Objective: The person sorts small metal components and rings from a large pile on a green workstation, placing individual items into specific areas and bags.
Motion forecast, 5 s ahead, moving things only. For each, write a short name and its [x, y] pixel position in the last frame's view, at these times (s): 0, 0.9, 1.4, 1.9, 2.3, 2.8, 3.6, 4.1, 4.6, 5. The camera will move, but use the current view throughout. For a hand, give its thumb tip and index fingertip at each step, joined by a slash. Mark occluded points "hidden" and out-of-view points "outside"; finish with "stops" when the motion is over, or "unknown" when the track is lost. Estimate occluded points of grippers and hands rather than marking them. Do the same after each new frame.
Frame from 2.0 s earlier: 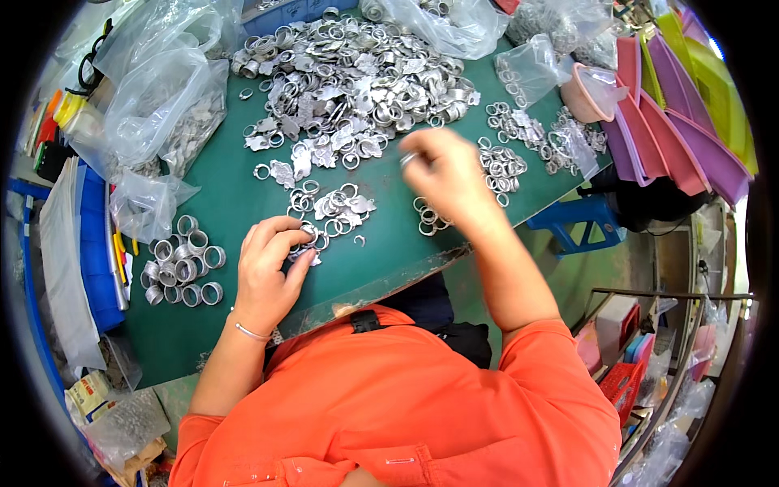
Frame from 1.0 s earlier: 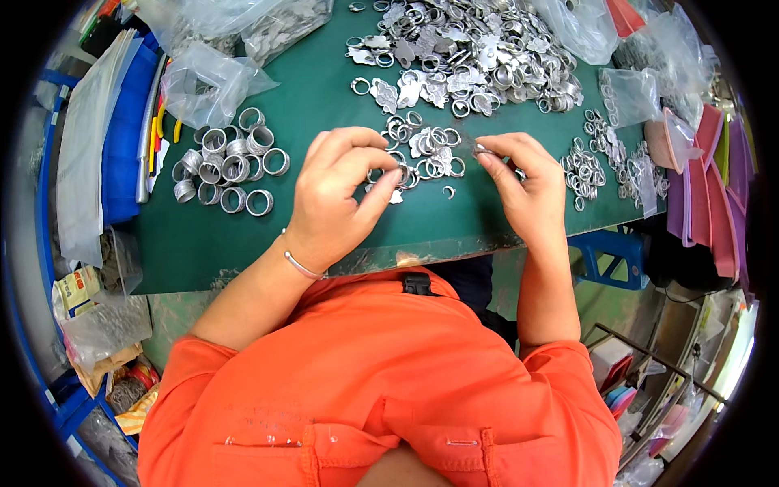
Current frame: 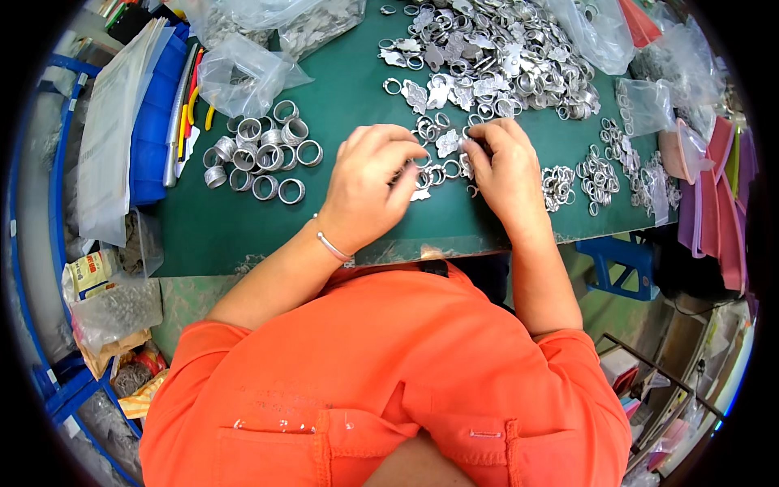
bunch of silver rings: hidden hidden hidden hidden hidden hidden hidden [392, 128] [414, 142] [358, 125]
left hand: [412, 170]/[421, 155] [407, 169]/[412, 159] [499, 205]/[507, 200] [489, 151]/[498, 146] [450, 122]/[457, 110] [451, 120]/[453, 115] [438, 105]/[431, 98] [405, 134]/[396, 125] [408, 140]/[401, 127] [385, 106]/[386, 102]
right hand: [470, 145]/[475, 138] [552, 155]/[554, 145] [514, 187]/[529, 160] [515, 191]/[518, 171] [494, 150]/[497, 142] [491, 120]/[483, 114] [483, 174]/[486, 166] [454, 181]/[452, 171] [461, 154]/[459, 151] [447, 166]/[447, 157]

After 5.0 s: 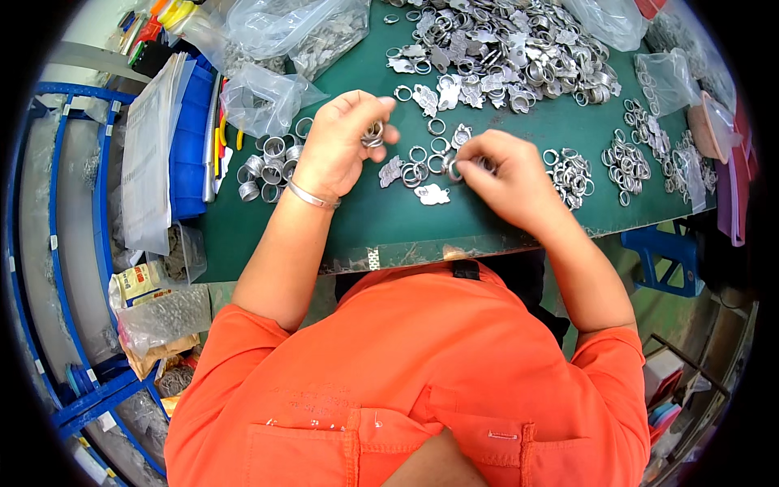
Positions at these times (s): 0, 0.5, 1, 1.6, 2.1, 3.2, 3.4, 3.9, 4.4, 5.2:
flat silver pendant: [524, 167] [524, 167] [524, 167] [524, 167] [524, 167] [524, 167] [517, 165] [507, 159] [516, 155] hidden
bunch of silver rings: [372, 134] [405, 175] [376, 165] [422, 137] hidden hidden hidden hidden hidden hidden
bunch of thin silver rings: [469, 166] [481, 155] [496, 142] [601, 160] [647, 173] [630, 166] stops
left hand: [396, 113]/[397, 110] [404, 181]/[397, 164] [396, 133]/[397, 137] [441, 125]/[443, 109] [422, 125]/[429, 112] [426, 125]/[431, 108] [424, 121]/[429, 107] [457, 144]/[460, 127] [457, 175]/[478, 173] [425, 158]/[427, 145]
right hand: [464, 165]/[464, 156] [451, 167]/[442, 158] [481, 115]/[469, 120] [441, 111]/[420, 119] [630, 154]/[634, 145] [592, 160]/[596, 149] [530, 165]/[527, 159] [534, 147]/[532, 138] [527, 145]/[527, 139] [502, 164]/[495, 151]

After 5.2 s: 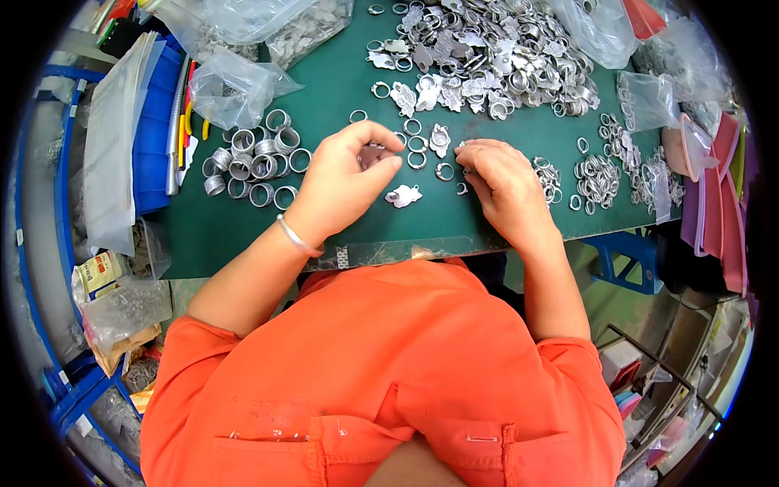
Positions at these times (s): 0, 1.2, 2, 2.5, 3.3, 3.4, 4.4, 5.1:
oval embossed silver pendant: [439, 140] [454, 133] [417, 127] [406, 129] hidden hidden hidden hidden
small stack of silver pendants: hidden hidden [493, 99] [499, 105] hidden hidden [513, 117] [496, 112]
left hand: [399, 159]/[402, 146] [450, 117]/[447, 119] [408, 86]/[438, 103] [417, 99]/[432, 106] [422, 113]/[416, 100] [424, 114]/[418, 102] [431, 118]/[430, 111] [413, 116]/[437, 99]
right hand: [474, 168]/[469, 156] [511, 120]/[510, 116] [503, 86]/[487, 89] [510, 113]/[477, 92] [466, 99]/[469, 102] [469, 103]/[471, 105] [482, 120]/[483, 116] [464, 128]/[475, 121]

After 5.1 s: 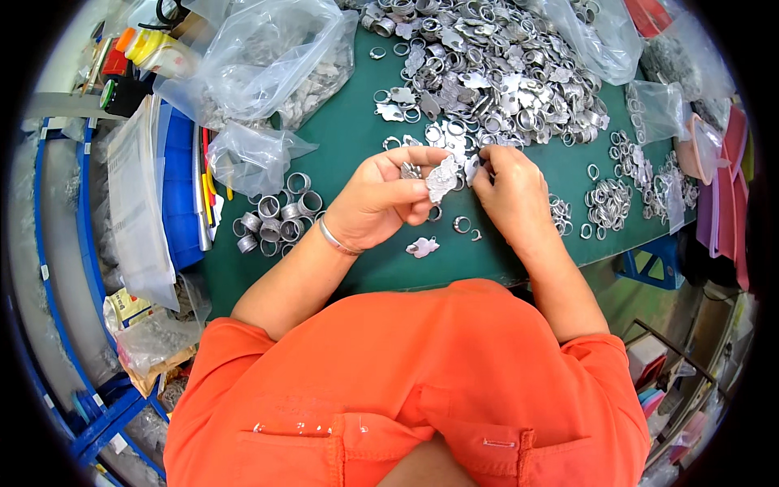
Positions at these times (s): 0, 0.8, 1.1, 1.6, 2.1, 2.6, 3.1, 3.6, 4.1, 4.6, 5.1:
bunch of flat silver pendants: [414, 172] [410, 152] [406, 177] [410, 171] [381, 163] [409, 172] [381, 168] [430, 171] hidden hidden hidden
small stack of silver pendants: [504, 153] [484, 150] [477, 154] [465, 159] [497, 165] hidden hidden hidden hidden hidden hidden
left hand: [423, 185]/[445, 157] [416, 163]/[413, 145] [399, 190]/[402, 178] [407, 188]/[402, 178] [403, 170]/[398, 158] [409, 185]/[401, 159] [389, 157]/[400, 153] [406, 123]/[452, 137] [278, 9]/[276, 5] [375, 91]/[374, 80] [396, 192]/[394, 180]
right hand: [475, 170]/[485, 161] [459, 154]/[465, 139] [450, 158]/[460, 152] [472, 150]/[465, 153] [493, 134]/[484, 135] [431, 163]/[435, 155] [639, 146]/[639, 144] [519, 120]/[522, 110] [507, 144]/[507, 134] [442, 133]/[437, 126] [454, 184]/[448, 171]

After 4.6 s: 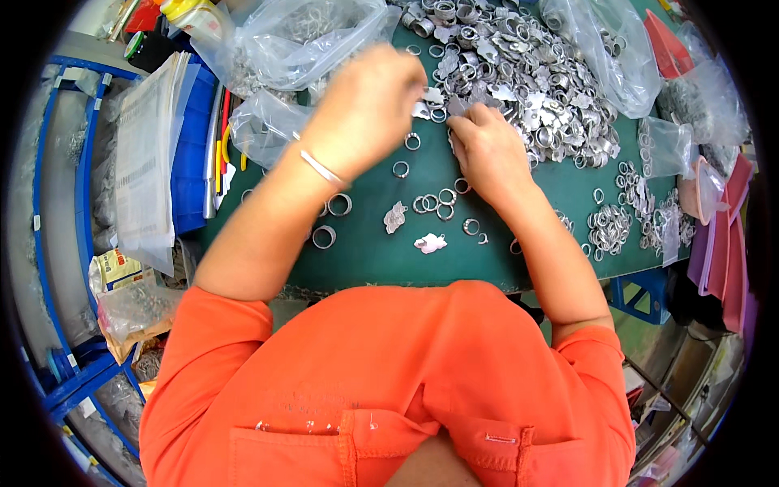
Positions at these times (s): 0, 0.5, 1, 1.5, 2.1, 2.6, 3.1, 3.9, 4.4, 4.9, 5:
shiny flat silver pendant: [430, 243] [430, 243] [430, 243] [430, 243] [430, 243] [430, 243] [430, 243] [430, 243] [430, 243] [421, 212] [424, 209]
grey embossed metal pendant: [394, 217] [394, 217] [394, 217] [394, 217] [394, 217] [394, 217] [394, 217] [399, 217] [402, 217] [433, 225] [445, 220]
left hand: [410, 86]/[411, 75] [411, 187]/[411, 175] [417, 204]/[427, 193] [460, 193]/[476, 164] [424, 166]/[431, 160] [442, 183]/[448, 172] [403, 139]/[401, 126] [503, 175]/[512, 163] [394, 224]/[403, 202] [412, 207]/[415, 193] [415, 206]/[419, 190]
right hand: [463, 137]/[459, 129] [468, 187]/[464, 174] [464, 213]/[464, 204] [500, 172]/[487, 175] [622, 166]/[624, 163] [481, 187]/[475, 176] [486, 229]/[484, 225] [521, 241]/[533, 220] [484, 242]/[481, 234] [444, 236]/[445, 228] [457, 224]/[457, 218]

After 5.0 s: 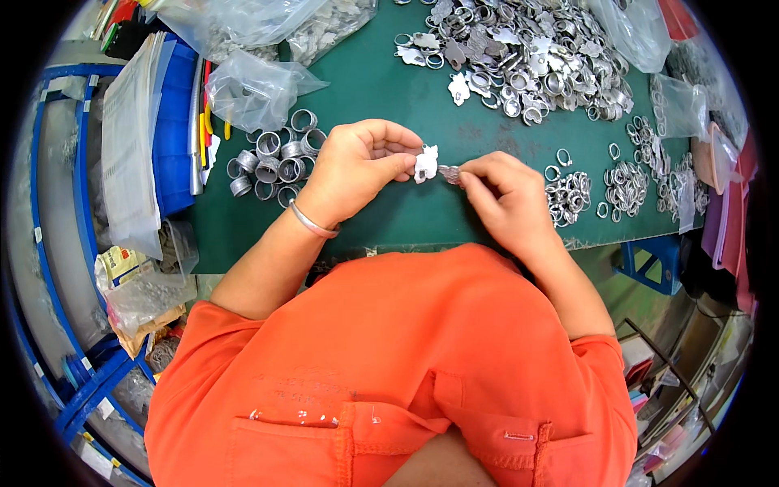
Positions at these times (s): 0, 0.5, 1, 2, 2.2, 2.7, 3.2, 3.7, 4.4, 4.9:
grey embossed metal pendant: [450, 174] [478, 164] [440, 162] hidden hidden hidden hidden hidden hidden hidden
left hand: [415, 160]/[419, 143] [390, 140]/[433, 122] [378, 100]/[452, 119] [421, 101]/[432, 81] [425, 129]/[428, 103] [449, 122]/[449, 113] [388, 45]/[396, 39] [423, 56]/[417, 45] [542, 200]/[550, 196] [471, 133]/[479, 121]
right hand: [463, 179]/[463, 173] [496, 156]/[482, 159] [471, 173]/[468, 159] [468, 108]/[470, 104] [484, 122]/[483, 119] [519, 133]/[511, 121] [515, 130]/[514, 122] [502, 112]/[503, 107] [583, 192]/[579, 182] [520, 141]/[521, 118]

